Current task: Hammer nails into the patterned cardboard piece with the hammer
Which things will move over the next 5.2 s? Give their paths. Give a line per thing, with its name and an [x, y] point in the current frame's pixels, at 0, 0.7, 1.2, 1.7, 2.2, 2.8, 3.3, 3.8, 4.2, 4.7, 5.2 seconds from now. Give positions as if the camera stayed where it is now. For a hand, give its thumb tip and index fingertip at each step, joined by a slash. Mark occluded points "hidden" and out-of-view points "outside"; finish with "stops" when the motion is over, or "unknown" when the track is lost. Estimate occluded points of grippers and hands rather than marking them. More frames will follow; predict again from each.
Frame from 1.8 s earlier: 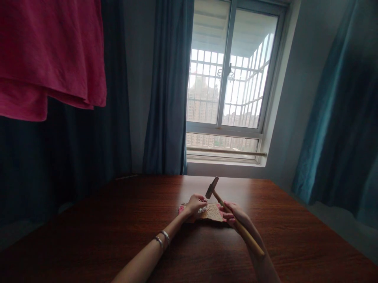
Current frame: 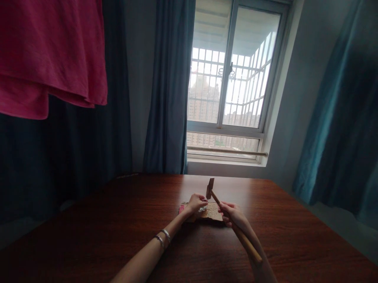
wooden-handled hammer: [229, 217] [229, 217] [228, 217] [229, 217] [229, 217] [228, 216] [228, 217] [228, 217] [230, 216] [227, 213] [200, 218]
left hand: [207, 203]/[207, 204] [208, 204]/[207, 205] [207, 204]/[207, 205] [207, 204]/[207, 205] [207, 204]/[207, 205] [207, 204]/[207, 205] [207, 204]/[207, 205] [207, 204]/[207, 205] [207, 204]/[207, 202] [204, 187]/[204, 191] [203, 191]/[203, 199]
right hand: [219, 203]/[218, 206] [220, 203]/[219, 205] [220, 204]/[218, 204] [220, 203]/[219, 205] [220, 202]/[219, 203] [220, 202]/[219, 204] [220, 203]/[219, 205] [220, 204]/[218, 205] [222, 208]/[220, 205] [222, 205]/[221, 195] [206, 209]/[204, 200]

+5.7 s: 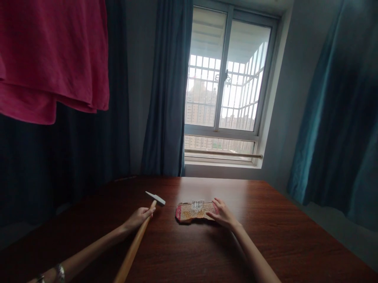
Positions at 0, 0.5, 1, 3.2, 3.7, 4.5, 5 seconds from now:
wooden-handled hammer: [142, 228] [137, 228] [134, 232] [130, 225] stops
patterned cardboard piece: [200, 211] [200, 211] [201, 213] [231, 198] [271, 214] [277, 220] [273, 216]
left hand: [156, 207]/[152, 217] [152, 214]/[142, 221] [147, 219]/[140, 223] [185, 200]/[187, 202] [188, 204]/[189, 207] [197, 219]/[200, 209] [197, 220]/[199, 211]
right hand: [210, 212]/[211, 201] [207, 210]/[209, 203] [207, 211]/[208, 205] [240, 197]/[239, 203] [281, 210]/[279, 216] [246, 222]/[242, 217] [273, 217]/[278, 213]

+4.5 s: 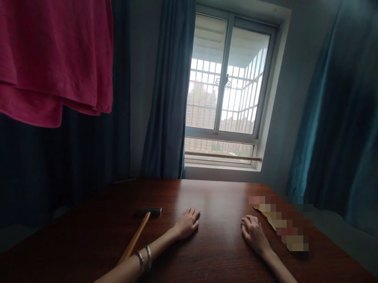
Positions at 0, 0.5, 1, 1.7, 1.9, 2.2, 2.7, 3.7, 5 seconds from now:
patterned cardboard piece: [278, 224] [274, 220] [260, 213] [191, 199] [187, 198] [187, 197] [184, 204] [178, 200] [178, 200]
left hand: [198, 223]/[201, 212] [198, 223]/[201, 214] [185, 217]/[186, 208] [173, 205]/[174, 198] [173, 206]/[172, 197] [175, 203]/[172, 195] [175, 201]/[176, 196] [177, 199]/[178, 201] [170, 221]/[167, 220]
right hand: [247, 225]/[243, 221] [274, 221]/[278, 216] [255, 214]/[258, 210] [195, 202]/[194, 198] [190, 198]/[189, 200] [190, 200]/[193, 194] [189, 208]/[191, 200] [187, 199]/[186, 202] [178, 219]/[181, 217]

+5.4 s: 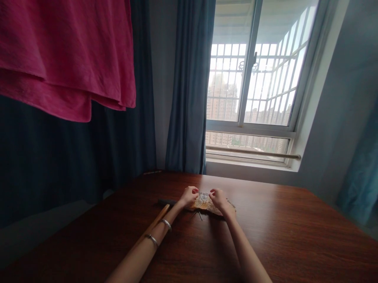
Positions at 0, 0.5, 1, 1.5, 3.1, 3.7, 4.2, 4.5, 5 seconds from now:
left hand: [198, 195]/[199, 192] [198, 196]/[200, 196] [198, 195]/[198, 196] [195, 194]/[195, 195] [193, 191]/[194, 190] [190, 209]/[188, 208] [192, 212]/[187, 211] [196, 193]/[196, 191] [197, 193]/[197, 194]

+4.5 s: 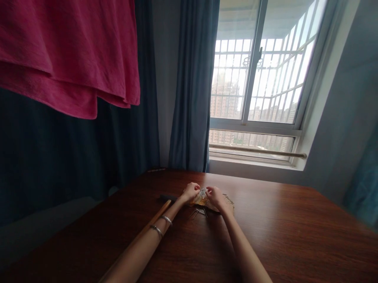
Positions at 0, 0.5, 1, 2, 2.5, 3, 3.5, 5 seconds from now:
bunch of metal nails: [201, 211] [201, 211] [201, 211] [201, 211] [201, 211] [201, 211] [201, 211] [176, 217]
right hand: [208, 192]/[206, 191] [208, 194]/[205, 197] [208, 190]/[206, 194] [208, 190]/[205, 188] [206, 193]/[203, 194] [206, 191]/[204, 192] [206, 190]/[204, 191] [185, 219]/[179, 211]

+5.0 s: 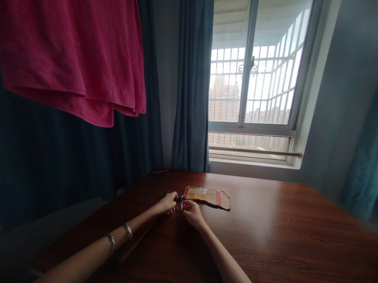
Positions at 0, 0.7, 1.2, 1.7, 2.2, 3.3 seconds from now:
patterned cardboard piece: [206, 197] [209, 196] [210, 195] [216, 196] [230, 216] [228, 215]
left hand: [173, 204]/[178, 199] [199, 187]/[202, 188] [210, 185]/[205, 188] [215, 187]/[212, 189] [233, 203]/[227, 207] [220, 203]/[221, 202]
right hand: [186, 211]/[181, 204] [212, 205]/[207, 205] [213, 205]/[208, 206] [221, 197]/[216, 192] [238, 204]/[234, 203] [236, 205]/[237, 206]

